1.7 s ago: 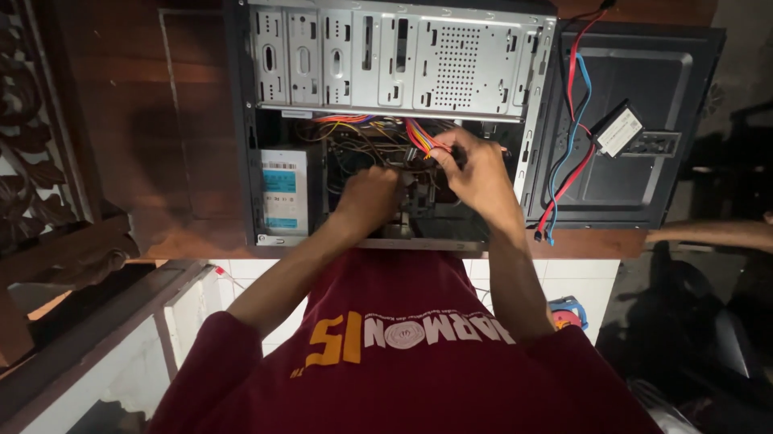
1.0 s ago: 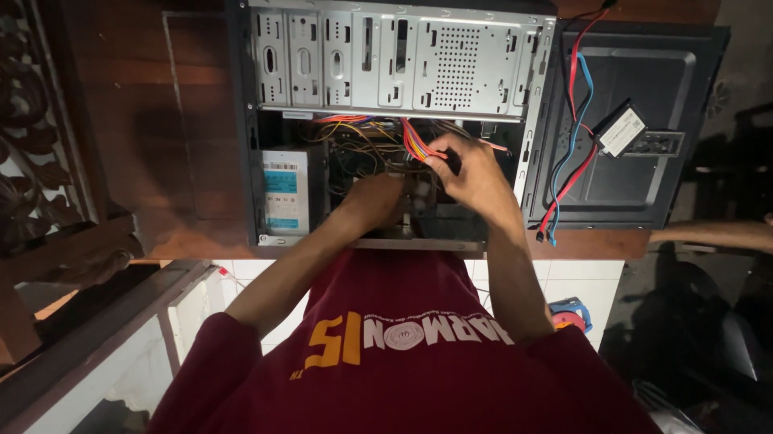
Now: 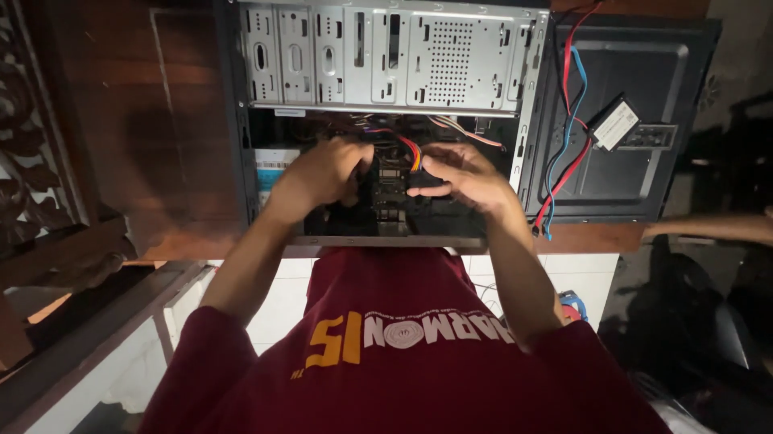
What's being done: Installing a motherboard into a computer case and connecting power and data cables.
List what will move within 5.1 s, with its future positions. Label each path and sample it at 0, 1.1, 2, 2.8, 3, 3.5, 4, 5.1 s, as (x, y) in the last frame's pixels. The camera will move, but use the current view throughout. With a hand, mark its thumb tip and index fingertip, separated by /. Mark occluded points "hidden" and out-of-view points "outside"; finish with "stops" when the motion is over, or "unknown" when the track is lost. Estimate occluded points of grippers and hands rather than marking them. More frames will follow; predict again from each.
thick multicolored motherboard power cable: (409, 148) (383, 153) (380, 154) (380, 153) (379, 155) (379, 156) (380, 155) (383, 166)
left hand: (358, 196)/(359, 184) (356, 174)/(361, 162) (347, 172)/(365, 161) (347, 173)/(362, 162) (348, 173)/(364, 161) (351, 173)/(365, 162) (350, 167)/(361, 157) (362, 170)/(358, 162)
right hand: (421, 161)/(411, 153) (389, 202)/(397, 199) (392, 201)/(390, 197) (394, 200)/(396, 199) (395, 198)/(397, 198) (397, 202)/(394, 203) (400, 200)/(399, 198) (456, 196)/(462, 201)

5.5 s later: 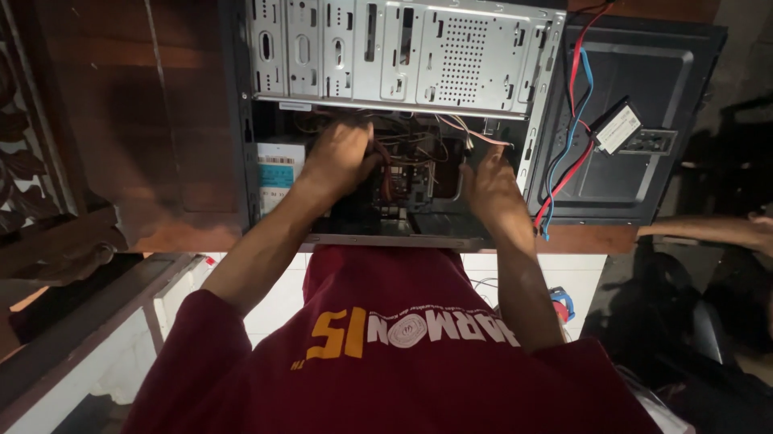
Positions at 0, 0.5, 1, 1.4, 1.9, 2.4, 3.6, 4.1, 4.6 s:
yellow and black CPU power cable: hidden hidden hidden (403, 136) (388, 118) (389, 121) (393, 124) (399, 119) (399, 130)
bundle of thin front-panel wires: (471, 133) (458, 140) (459, 124) (445, 135) (427, 150) (457, 130) (455, 129) hidden hidden
left hand: (378, 163)/(372, 138) (379, 154)/(373, 110) (379, 143)/(377, 127) (374, 142)/(376, 126) (360, 132)/(365, 121) (361, 127)/(364, 120) (370, 126)/(365, 124) (376, 128)/(370, 133) (384, 124)/(374, 132)
right hand: (463, 170)/(498, 154) (457, 184)/(458, 182) (437, 166)/(444, 161) (444, 141)/(424, 138) (441, 160)/(427, 149) (450, 162)/(445, 154) (428, 168)/(436, 174) (421, 155)/(434, 135) (412, 142)/(408, 131)

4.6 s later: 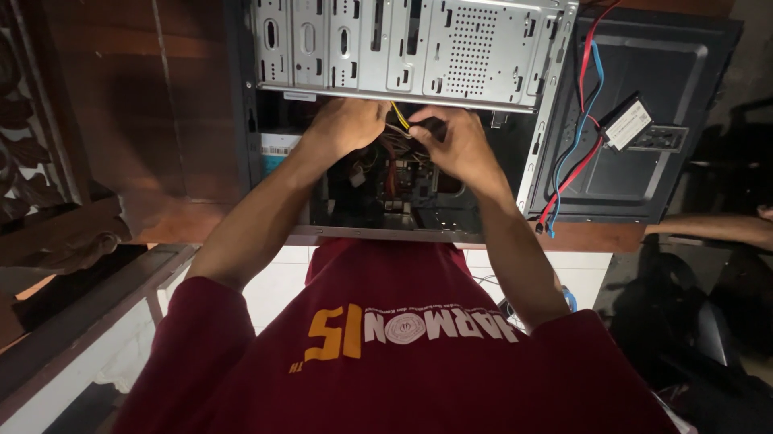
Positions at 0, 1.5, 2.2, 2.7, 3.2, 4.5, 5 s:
open metal computer case: (399, 111) (399, 111) (399, 111) (399, 111) (398, 97) (398, 76) (398, 80)
yellow and black CPU power cable: (401, 118) (370, 156) (370, 156) (371, 155) (373, 142) (371, 130) (370, 136)
left hand: (385, 113)/(375, 121) (346, 133)/(371, 97) (353, 134)/(357, 126) (355, 132)/(357, 123) (353, 142)/(363, 107) (364, 139)/(360, 103) (363, 141)/(362, 107)
right hand: (415, 130)/(410, 119) (386, 191)/(380, 179) (379, 200)/(381, 191) (376, 193)/(384, 186) (382, 191)/(384, 167) (377, 173)/(378, 159) (382, 174)/(385, 172)

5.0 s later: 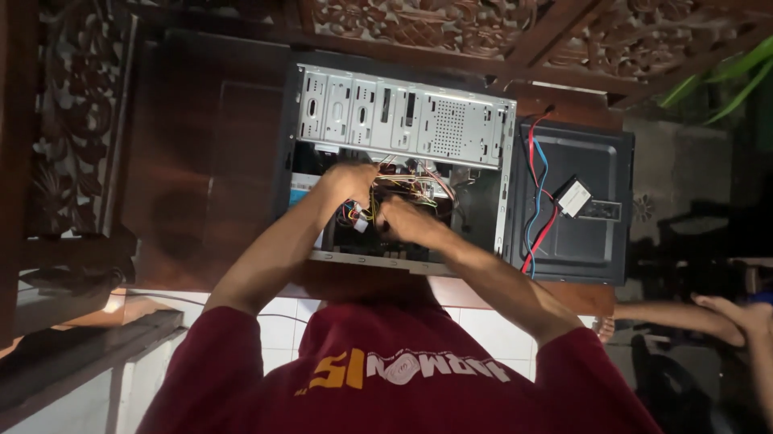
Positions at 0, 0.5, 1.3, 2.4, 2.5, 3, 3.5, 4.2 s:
left hand: (366, 211)/(366, 186) (365, 211)/(369, 181) (399, 190)/(388, 168) (369, 136)/(377, 136) (370, 137)/(377, 136) (376, 140)/(388, 134) (376, 142)/(390, 136) (378, 141)/(394, 137)
right hand: (381, 238)/(384, 237) (383, 238)/(383, 233) (383, 237)/(385, 230) (384, 231)/(382, 228) (388, 229)/(384, 226) (393, 236)/(389, 231) stops

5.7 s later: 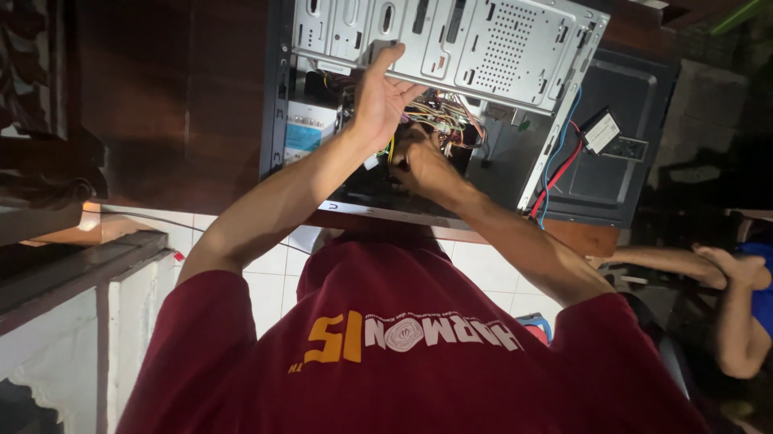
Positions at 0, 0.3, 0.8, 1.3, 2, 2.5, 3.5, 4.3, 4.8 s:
open metal computer case: (419, 94) (420, 96) (420, 94) (421, 95) (424, 98) (435, 89) (423, 76) (428, 69) (421, 68)
yellow and black CPU power cable: (393, 145) (395, 146) (390, 151) hidden hidden (419, 150) stops
left hand: (399, 57)/(416, 52) (401, 56)/(422, 48) (400, 58)/(420, 54) (400, 60)/(421, 55) (400, 50)/(409, 56) (380, 102)/(399, 86) (258, 33)/(278, 27) (267, 27)/outside (262, 15)/(280, 9)
right hand: (397, 173)/(401, 171) (400, 171)/(403, 170) (395, 182)/(395, 175) (394, 180)/(402, 172) (397, 164)/(423, 168) (651, 130)/(603, 152) (565, 123)/(546, 119) (583, 97)/(565, 96) (575, 97)/(560, 87)

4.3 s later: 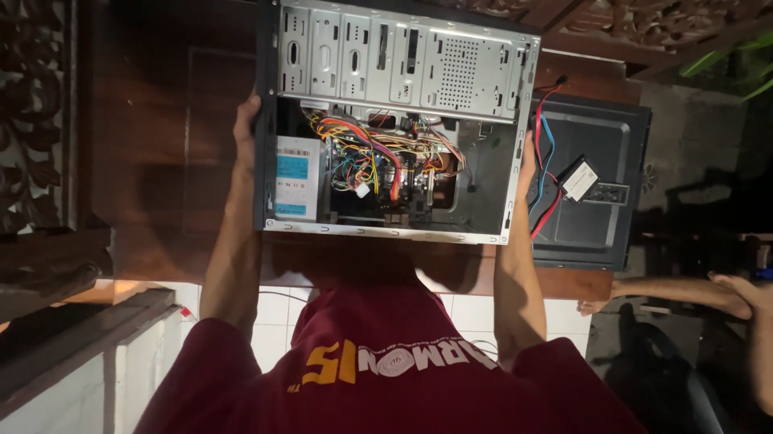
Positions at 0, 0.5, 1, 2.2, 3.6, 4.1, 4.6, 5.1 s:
bundle of thin front-panel wires: (449, 145) (449, 145) (449, 145) (424, 148) (472, 150) (456, 131) (452, 124) (460, 121)
left hand: (254, 98)/(267, 71) (253, 91)/(268, 86) (380, 166)/(390, 166) (427, 133)/(406, 139) (430, 141)/(414, 149) (447, 134)/(446, 141) (443, 118)/(456, 109) (442, 119)/(456, 108)
right hand: (537, 134)/(521, 134) (530, 134)/(516, 127) (442, 183)/(431, 186) (426, 162)/(426, 156) (510, 170)/(513, 157) (448, 139)/(469, 119) (456, 137)/(479, 114) (468, 131)/(496, 118)

